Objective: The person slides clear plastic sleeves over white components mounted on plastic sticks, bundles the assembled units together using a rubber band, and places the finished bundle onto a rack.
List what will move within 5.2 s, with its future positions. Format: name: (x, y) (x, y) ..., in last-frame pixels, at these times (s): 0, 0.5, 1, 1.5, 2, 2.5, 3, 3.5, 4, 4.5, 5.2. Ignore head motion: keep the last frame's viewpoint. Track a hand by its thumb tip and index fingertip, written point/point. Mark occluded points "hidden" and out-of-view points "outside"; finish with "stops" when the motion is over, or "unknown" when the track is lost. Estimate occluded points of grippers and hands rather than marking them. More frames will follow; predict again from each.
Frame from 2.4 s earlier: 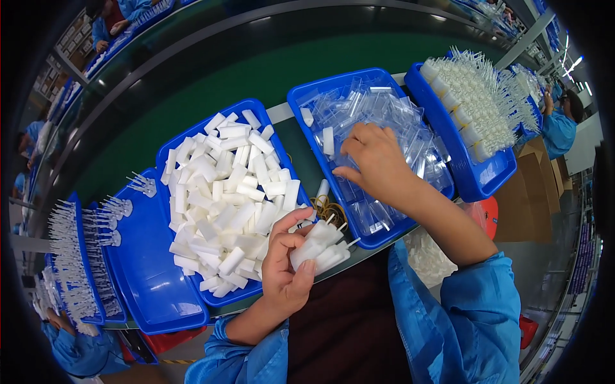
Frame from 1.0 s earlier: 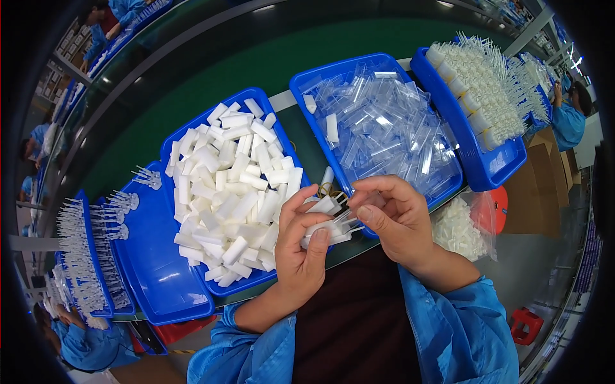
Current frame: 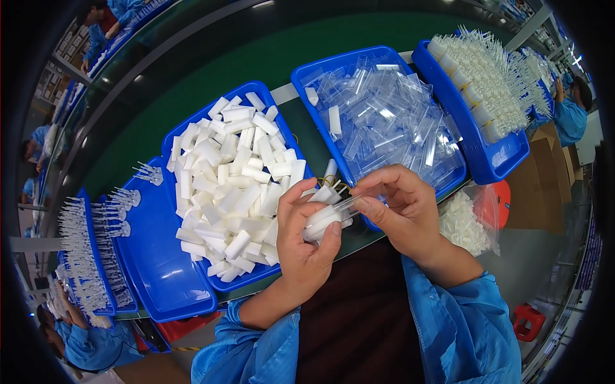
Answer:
bundle of white components on sticks: (327, 214) (324, 213) (330, 208) (332, 211) (335, 209) (337, 211) (329, 211) (335, 221) (343, 232) (335, 217) (336, 215)
clear plastic sleeve: (342, 208) (339, 209) (340, 213) (344, 212) (340, 208) (347, 208) (352, 206) (350, 225) (349, 238) hidden hidden
left hand: (337, 225)/(328, 209) (337, 223)/(328, 209) (324, 219)/(328, 208) (333, 218)/(336, 210) (334, 217)/(334, 210) (338, 220)/(336, 208) (338, 225)/(331, 204) (354, 286)/(301, 198) (347, 248)/(345, 220) (339, 232)/(334, 215) (345, 231)/(341, 209)
right hand: (360, 205)/(360, 184) (364, 206)/(359, 185) (358, 211)/(358, 192) (363, 208)/(361, 189) (364, 204)/(359, 185) (367, 197)/(360, 179) (367, 204)/(355, 183) (353, 235)/(350, 204) (362, 252)/(352, 229) (375, 140)/(369, 122) (385, 141)/(386, 123)

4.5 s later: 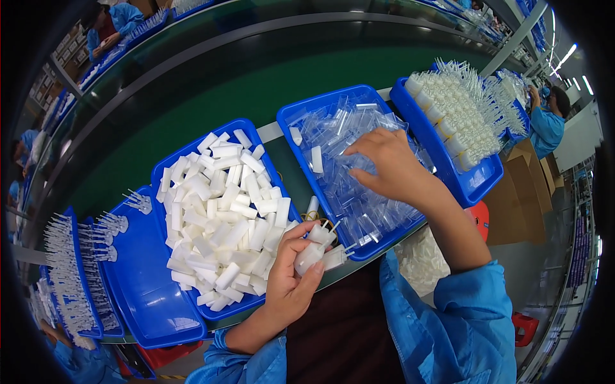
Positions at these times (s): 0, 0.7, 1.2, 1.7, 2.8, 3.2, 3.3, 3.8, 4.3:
bundle of white components on sticks: (318, 250) (319, 248) (319, 243) (318, 242) (315, 237) (315, 238) (318, 238) (317, 240) (323, 249)
clear plastic sleeve: hidden (372, 177) (385, 219) (357, 220) (329, 237) (332, 242) (334, 242) (338, 241) (332, 258)
left hand: (322, 263)/(318, 248) (328, 262)/(324, 242) (329, 258)/(326, 239) (329, 257)/(325, 239) (318, 247)/(316, 236) (322, 247)/(320, 239) (327, 250)/(321, 237) (334, 254)/(321, 236) (345, 277)/(303, 230)
right hand: (353, 177)/(348, 160) (363, 179)/(364, 163) (367, 220)/(371, 193) (354, 223)/(347, 197) (346, 235)/(340, 211) (348, 236)/(342, 212) (349, 235)/(341, 210) (356, 237)/(348, 215) (333, 264)/(339, 248)

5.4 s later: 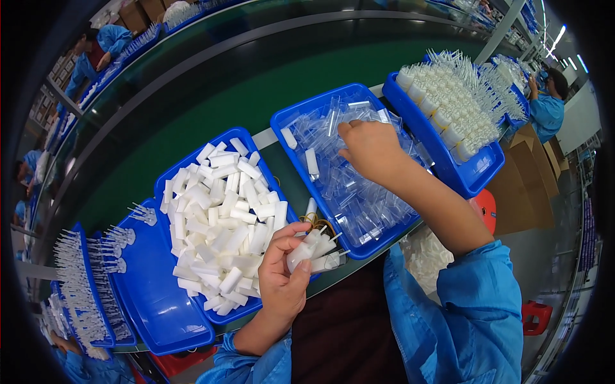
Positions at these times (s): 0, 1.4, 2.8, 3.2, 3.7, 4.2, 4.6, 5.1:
clear plastic sleeve: hidden (342, 230) (323, 240) (328, 241) (331, 240) (323, 257) (324, 268) hidden
right hand: (343, 152)/(346, 136) (347, 230)/(342, 204) (341, 237)/(337, 217) (343, 237)/(340, 219) (349, 233)/(341, 211) (336, 254)/(338, 237) (340, 281)/(344, 265) (348, 257)/(344, 242)

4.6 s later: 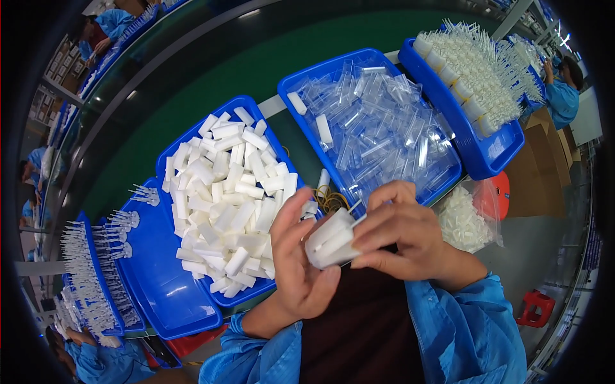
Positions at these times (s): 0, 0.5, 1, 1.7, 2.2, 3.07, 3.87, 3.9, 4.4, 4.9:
bundle of white components on sticks: (332, 240) (329, 237) (326, 225) (323, 223) (327, 223) (328, 221) (329, 223) stops
clear plastic sleeve: hidden hidden hidden (373, 137) (355, 197) (344, 211) (346, 222) (346, 222) (345, 221) (351, 223)
left hand: (339, 263)/(317, 220) (337, 250)/(334, 229) (332, 240)/(325, 217) (331, 237)/(326, 215) (335, 236)/(330, 217) (337, 231)/(327, 213) (325, 232)/(326, 224) (326, 233)/(327, 224) (339, 235)/(330, 220) (333, 237)/(328, 221)
right hand: (356, 263)/(361, 247) (365, 237)/(361, 220) (375, 120)/(373, 100) (378, 138)/(368, 110) (367, 201)/(355, 168) (369, 209)/(361, 180) (368, 223)/(363, 196) (368, 223)/(363, 195) (370, 214)/(362, 189) (368, 224)/(366, 204)

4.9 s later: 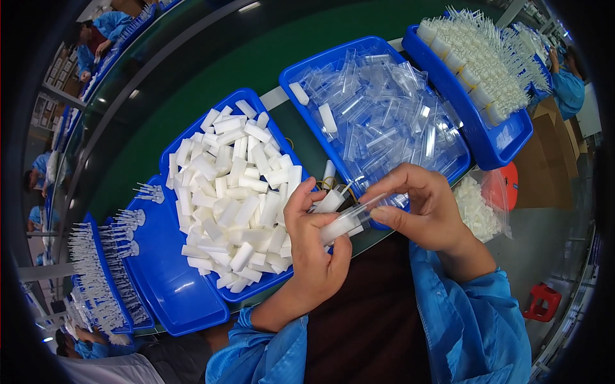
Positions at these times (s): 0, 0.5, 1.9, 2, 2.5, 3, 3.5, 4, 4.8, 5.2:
clear plastic sleeve: (356, 215) (350, 236) hidden hidden hidden hidden hidden hidden hidden hidden
clear plastic sleeve: hidden hidden (381, 168) (379, 186) (368, 196) (366, 205) (363, 207) (361, 203) (358, 215) (357, 216)
left hand: (338, 230)/(332, 214) (351, 249)/(321, 202) (339, 232)/(328, 213) (343, 233)/(333, 215) (349, 232)/(342, 214) (351, 231)/(345, 213) (348, 228)/(344, 213) (351, 227)/(343, 210) (337, 224)/(338, 214) (350, 231)/(342, 213)
right hand: (373, 217)/(370, 196) (358, 245)/(355, 225) (374, 185)/(364, 137) (377, 194)/(371, 142) (371, 203)/(361, 163) (369, 192)/(357, 171) (368, 201)/(366, 180) (373, 206)/(371, 181) (369, 223)/(371, 197) (375, 216)/(372, 190)

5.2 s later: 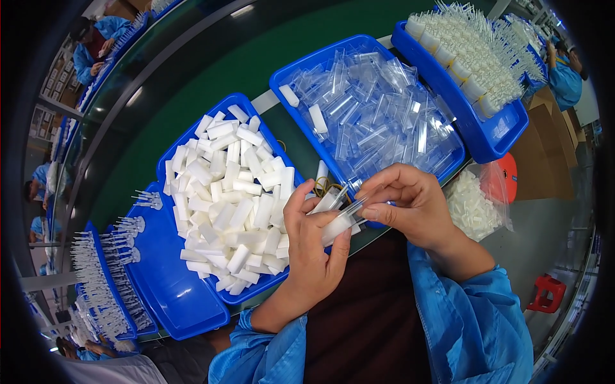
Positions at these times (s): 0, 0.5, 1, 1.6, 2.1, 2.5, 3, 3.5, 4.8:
bundle of white components on sticks: (335, 216) (339, 220) (334, 232) (329, 279) (307, 264) (301, 251) (283, 252) (291, 250) (346, 237)
clear plastic sleeve: (351, 214) (361, 216) (342, 242) hidden hidden hidden hidden hidden hidden
yellow rubber band: hidden hidden hidden hidden hidden (325, 183) (316, 197) (312, 215) (335, 243)
yellow rubber band: hidden hidden hidden hidden hidden hidden (327, 206) (303, 204) (303, 204)
left hand: (344, 229)/(336, 212) (344, 232)/(338, 210) (353, 260)/(292, 216) (343, 314)/(356, 248) (340, 288)/(330, 261) (335, 269)/(324, 250) (323, 256)/(304, 235) (321, 265)/(305, 239) (356, 245)/(303, 200)
right hand: (368, 214)/(365, 188) (369, 222)/(367, 200) (354, 251)/(354, 232) (354, 299)/(334, 287) (324, 181)/(320, 174) (330, 174)/(331, 170) (328, 199)/(327, 190) (321, 218)/(320, 213) (342, 254)/(336, 219)

